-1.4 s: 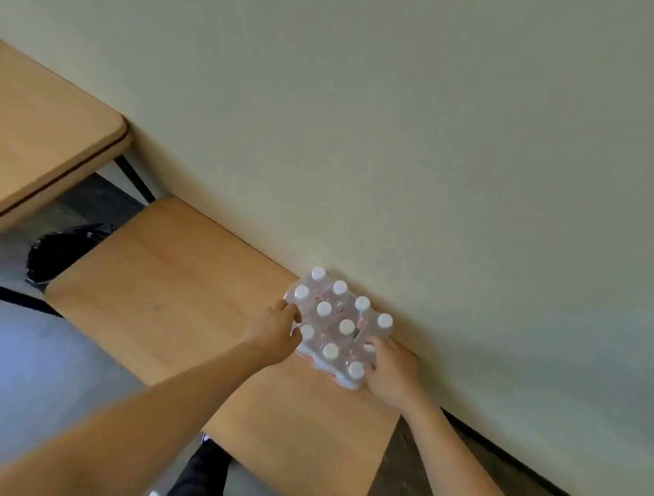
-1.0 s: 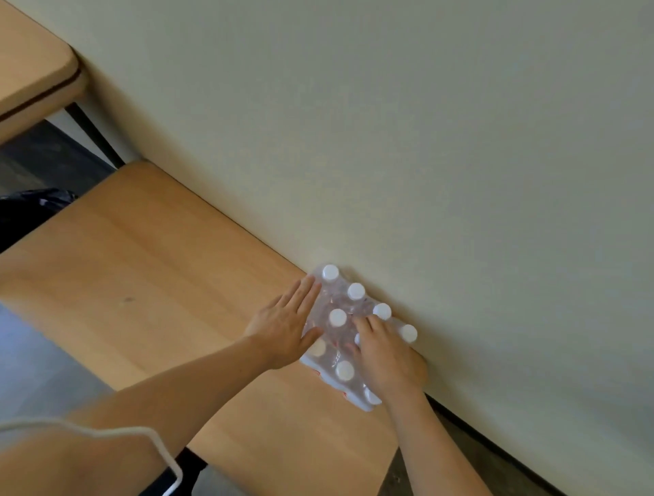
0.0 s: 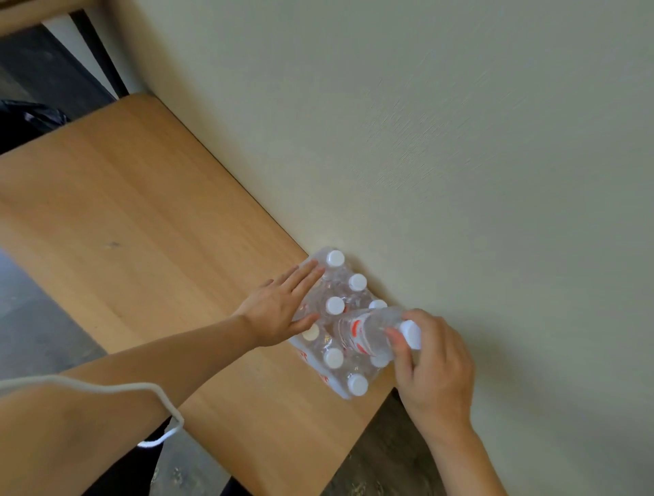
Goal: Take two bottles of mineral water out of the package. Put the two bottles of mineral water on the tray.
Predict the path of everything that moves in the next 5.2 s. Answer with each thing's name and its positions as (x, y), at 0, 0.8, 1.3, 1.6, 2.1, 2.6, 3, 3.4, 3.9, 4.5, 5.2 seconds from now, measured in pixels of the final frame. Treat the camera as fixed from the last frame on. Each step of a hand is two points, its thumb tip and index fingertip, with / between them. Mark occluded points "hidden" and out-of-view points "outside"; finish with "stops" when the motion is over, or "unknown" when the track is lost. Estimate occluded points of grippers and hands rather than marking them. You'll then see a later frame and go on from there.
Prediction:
clear water bottle with white cap: (370, 332) (246, 294) (236, 280) (261, 286) (274, 288) (281, 288) (280, 291) (248, 283) (158, 328) hidden hidden
clear water bottle with white cap: (331, 311) (331, 310) (330, 312) (337, 313) (383, 317) (341, 331) (334, 321) (330, 331) (278, 400) outside hidden
left hand: (319, 314)/(318, 265) (245, 347)/(246, 322) (236, 327)/(236, 306) (261, 333)/(262, 312) (276, 336)/(276, 317) (279, 338)/(281, 316) (275, 342)/(277, 315) (242, 344)/(245, 311) (164, 435)/(184, 387) outside unknown
right hand: (398, 323)/(405, 318) (325, 307)/(333, 293) (321, 303)/(334, 289) (328, 305)/(340, 305) (430, 322)/(444, 304) (336, 327)/(376, 297) (294, 329)/(314, 306) (291, 352)/(305, 327) (268, 409)/(234, 399) outside unknown

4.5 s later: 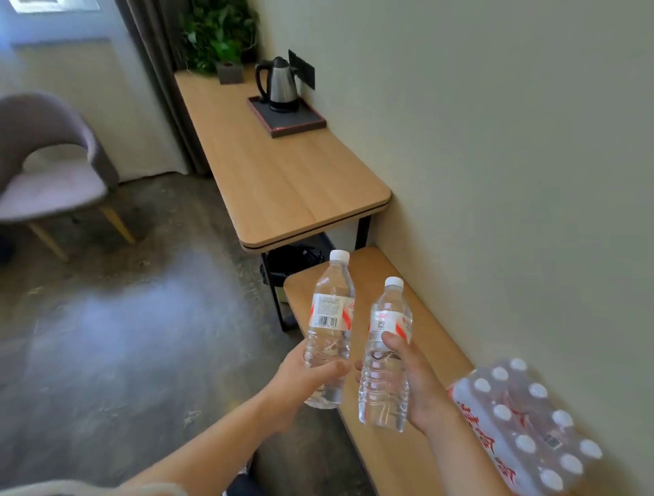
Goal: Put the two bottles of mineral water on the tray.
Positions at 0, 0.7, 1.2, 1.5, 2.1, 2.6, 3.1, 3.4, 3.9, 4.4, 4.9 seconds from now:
clear water bottle with white cap: (330, 327) (132, 196) (156, 124) (165, 98) (191, 74) (247, 73) (296, 87) (305, 87) (304, 89) (293, 75) (293, 75)
clear water bottle with white cap: (386, 355) (191, 216) (198, 148) (200, 121) (210, 95) (258, 93) (301, 79) (310, 88) (302, 82) stops
left hand: (348, 368)/(345, 352) (141, 216)/(151, 208) (165, 139)/(168, 133) (172, 111)/(175, 109) (185, 78)/(195, 87) (244, 75)/(245, 82) (286, 93)/(294, 93) (297, 95)/(304, 89) (298, 93)/(306, 86) (301, 65)/(309, 62) (301, 65)/(309, 63)
right hand: (377, 339)/(372, 339) (173, 193)/(194, 213) (192, 133)/(192, 148) (194, 108)/(193, 124) (206, 82)/(209, 100) (255, 84)/(267, 93) (294, 76)/(310, 78) (303, 88)/(317, 85) (298, 81)/(315, 79) (307, 73)/(310, 65) (309, 74)/(308, 69)

